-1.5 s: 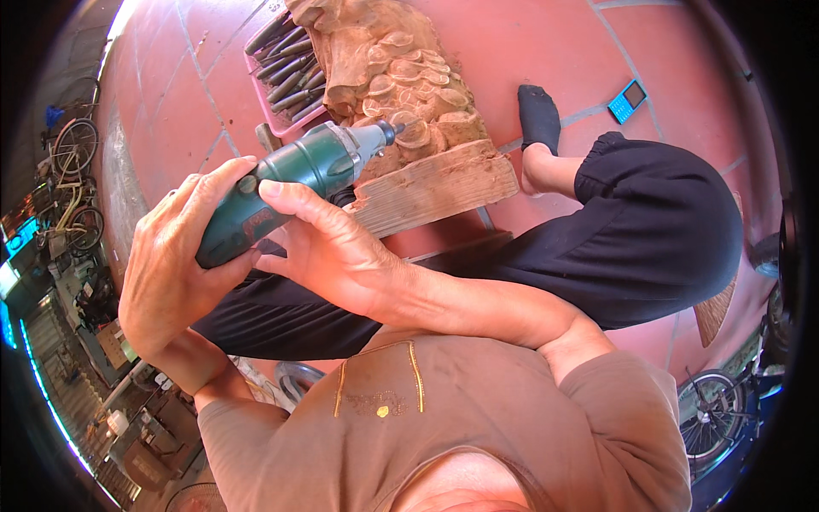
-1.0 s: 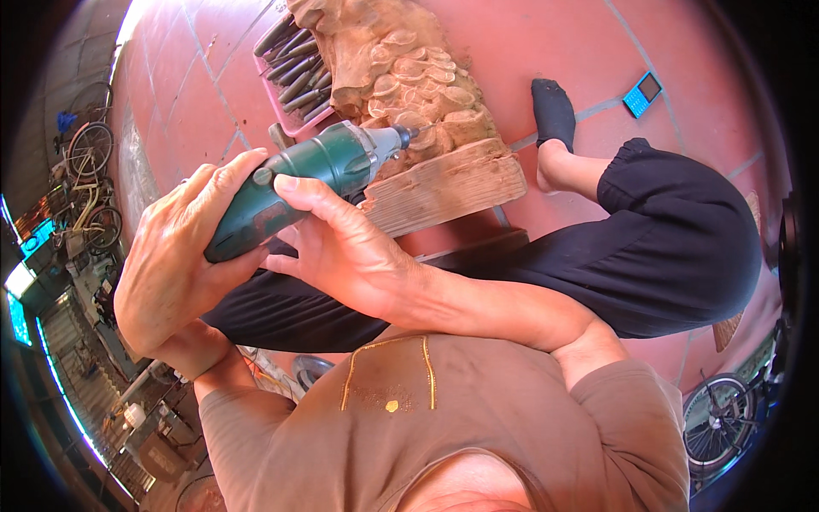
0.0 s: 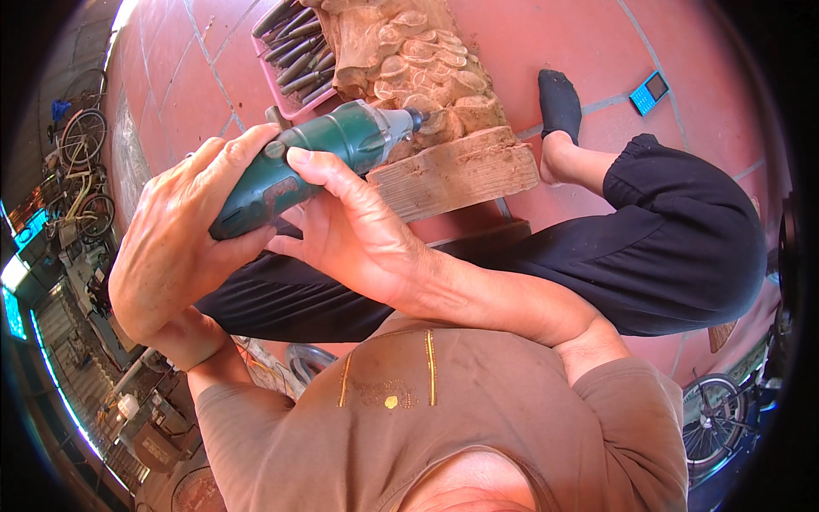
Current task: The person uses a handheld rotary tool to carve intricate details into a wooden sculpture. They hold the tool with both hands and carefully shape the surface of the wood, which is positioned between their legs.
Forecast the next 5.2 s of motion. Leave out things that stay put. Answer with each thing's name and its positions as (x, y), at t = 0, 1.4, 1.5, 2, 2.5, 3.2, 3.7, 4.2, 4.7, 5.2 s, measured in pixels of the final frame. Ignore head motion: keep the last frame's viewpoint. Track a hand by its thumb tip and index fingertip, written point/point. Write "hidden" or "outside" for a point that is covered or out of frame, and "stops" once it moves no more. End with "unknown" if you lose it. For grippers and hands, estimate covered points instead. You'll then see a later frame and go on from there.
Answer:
green handheld rotary tool: (311, 161) (311, 182) (310, 177) (307, 184) (306, 176) (278, 182) (283, 163) (297, 157) (294, 160) (283, 171)
left hand: (255, 228)/(268, 122) (255, 245)/(275, 140) (255, 242)/(276, 137) (250, 244)/(271, 143) (250, 231)/(274, 134) (221, 244)/(244, 142) (236, 218)/(264, 123) (245, 201)/(275, 114) (246, 210)/(274, 118) (241, 219)/(266, 127)
right hand: (305, 157)/(286, 149) (307, 181)/(285, 168) (306, 174)/(285, 164) (300, 175)/(277, 168) (301, 166)/(284, 162) (268, 183)/(245, 176) (276, 152)/(261, 154) (292, 140)/(275, 146) (292, 148)/(273, 149) (280, 160)/(265, 159)

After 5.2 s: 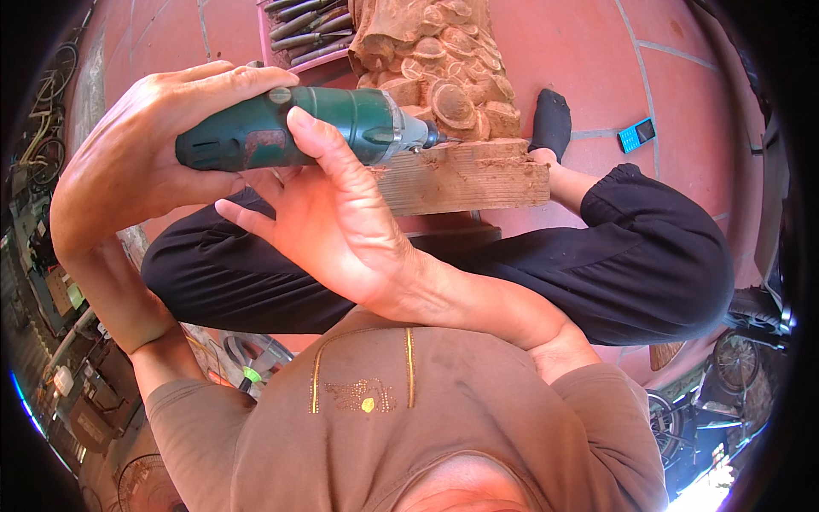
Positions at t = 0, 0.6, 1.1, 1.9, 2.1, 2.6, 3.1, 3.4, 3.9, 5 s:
green handheld rotary tool: (298, 129) (285, 140) (286, 140) (269, 140) (269, 141) (288, 152) (292, 151) (291, 150) (276, 147) (272, 145)
left hand: (224, 181)/(290, 71) (219, 192)/(271, 87) (214, 187)/(273, 89) (201, 203)/(253, 83) (198, 203)/(246, 83) (212, 202)/(269, 93) (222, 193)/(287, 91) (215, 193)/(280, 89) (196, 191)/(249, 79) (196, 201)/(242, 84)
right hand: (306, 114)/(279, 110) (293, 116)/(259, 128) (295, 124)/(262, 120) (279, 114)/(254, 116) (275, 120)/(253, 118) (301, 126)/(264, 122) (324, 113)/(258, 112) (325, 115)/(254, 109) (299, 107)/(249, 108) (285, 118)/(248, 117)

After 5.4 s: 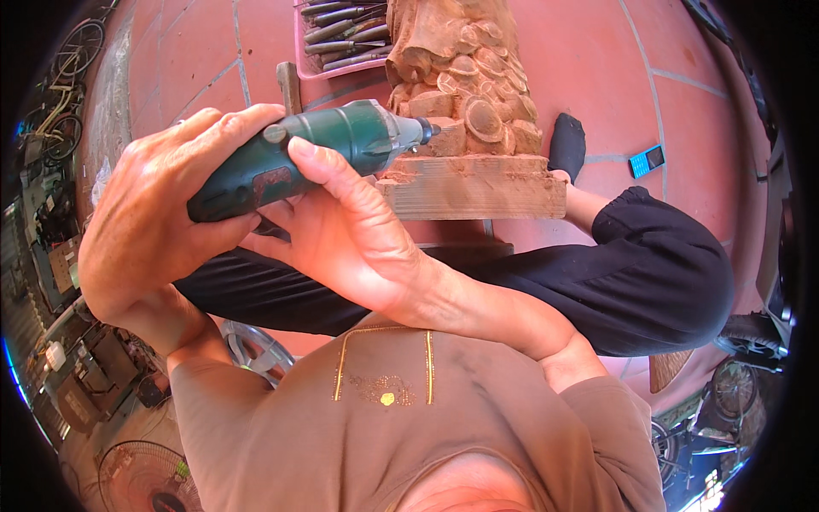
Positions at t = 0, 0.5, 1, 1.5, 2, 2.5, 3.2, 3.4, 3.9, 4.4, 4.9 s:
green handheld rotary tool: (299, 154) (275, 150) (283, 133) (275, 115) (293, 86) (300, 80) (309, 78) (308, 79) (302, 83) (297, 86) (290, 96)
left hand: (235, 208)/(274, 106) (218, 213)/(244, 112) (231, 203)/(257, 100) (220, 184)/(251, 85) (208, 145)/(263, 55) (208, 130)/(267, 51) (222, 129)/(286, 47) (222, 129)/(286, 48) (220, 134)/(281, 51) (215, 142)/(276, 56) (209, 151)/(267, 66)
right hand: (311, 134)/(270, 139) (263, 147)/(239, 147) (267, 135)/(251, 129) (266, 107)/(246, 109) (291, 69)/(261, 89) (302, 54)/(273, 75) (315, 60)/(282, 77) (314, 64)/(282, 79) (304, 69)/(276, 82) (299, 67)/(267, 86) (288, 84)/(262, 97)

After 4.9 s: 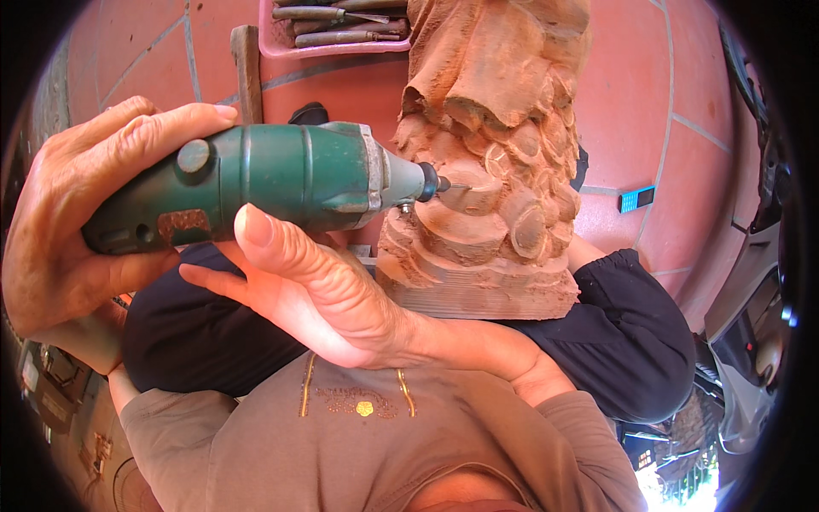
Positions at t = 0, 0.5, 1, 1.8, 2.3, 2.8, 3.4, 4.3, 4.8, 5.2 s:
green handheld rotary tool: (253, 180) (248, 180) (246, 179) (251, 172) (266, 158) (265, 155) (257, 165) (262, 170) (283, 144) (282, 139)
left hand: (148, 274)/(205, 110) (150, 264)/(208, 120) (156, 253)/(211, 126) (157, 238)/(195, 128) (167, 225)/(229, 108) (160, 225)/(226, 101) (158, 240)/(209, 108) (175, 237)/(223, 113) (190, 217)/(261, 80) (186, 209)/(257, 82)
right hand: (258, 210)/(205, 173) (250, 203)/(192, 180) (242, 196)/(202, 177) (242, 185)/(208, 166) (257, 162)/(230, 143) (254, 166)/(225, 141) (260, 181)/(203, 161) (257, 186)/(233, 150) (272, 161)/(254, 120) (275, 151)/(251, 112)

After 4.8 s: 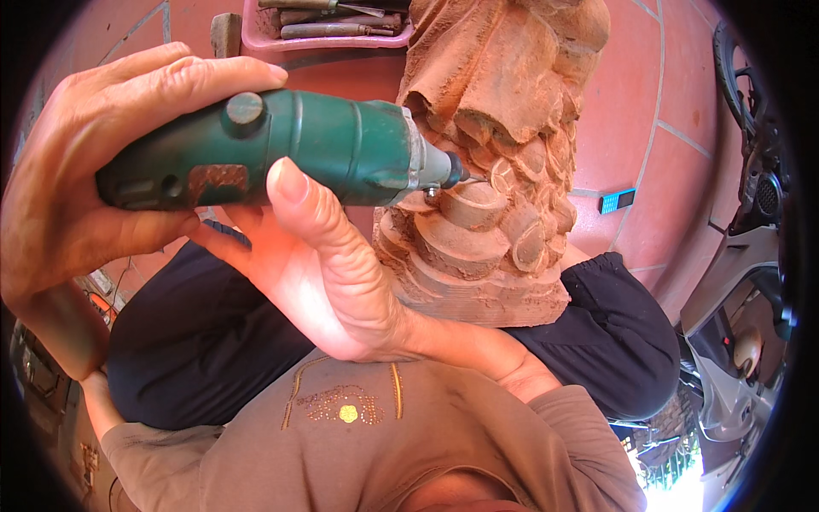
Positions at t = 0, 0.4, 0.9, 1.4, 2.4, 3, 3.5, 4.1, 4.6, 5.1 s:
green handheld rotary tool: (278, 150) (276, 144) (272, 144) (267, 148) (256, 161) (250, 155) (267, 150) (262, 153) (255, 154) (250, 151)
left hand: (168, 234)/(252, 73) (162, 223)/(247, 75) (159, 220)/(234, 79) (145, 223)/(212, 88) (148, 232)/(207, 100) (157, 240)/(220, 90) (169, 220)/(240, 82) (167, 225)/(235, 86) (162, 223)/(226, 85) (158, 227)/(220, 81)
right hand: (271, 175)/(242, 120) (276, 164)/(240, 112) (271, 158)/(230, 119) (262, 166)/(221, 129) (253, 170)/(219, 140) (250, 182)/(204, 139) (265, 163)/(217, 128) (260, 170)/(212, 132) (248, 174)/(208, 134) (235, 168)/(208, 134)

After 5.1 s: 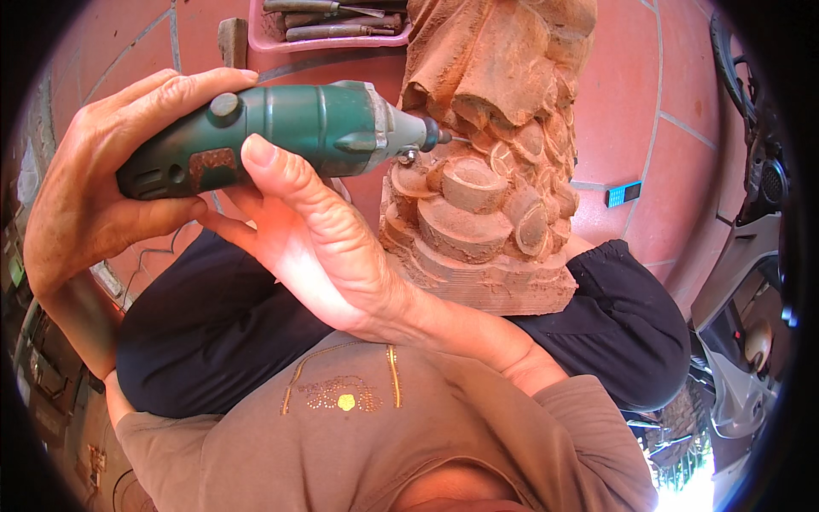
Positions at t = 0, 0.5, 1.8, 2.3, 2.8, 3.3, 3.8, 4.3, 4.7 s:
green handheld rotary tool: (266, 134) (264, 134) (279, 130) (281, 165) (281, 264) (338, 209) (342, 204) (344, 208) (350, 204)
left hand: (178, 206)/(240, 74) (178, 223)/(231, 79) (190, 214)/(250, 67) (201, 270)/(236, 105) (199, 355)/(202, 230) (221, 329)/(273, 147) (241, 327)/(297, 144) (238, 324)/(296, 141) (246, 319)/(305, 137)
right hand: (255, 142)/(229, 120) (258, 145)/(228, 121) (273, 142)/(237, 114) (274, 185)/(245, 135) (305, 282)/(215, 239) (361, 239)/(265, 191) (385, 232)/(276, 179) (396, 226)/(290, 180) (398, 214)/(296, 181)

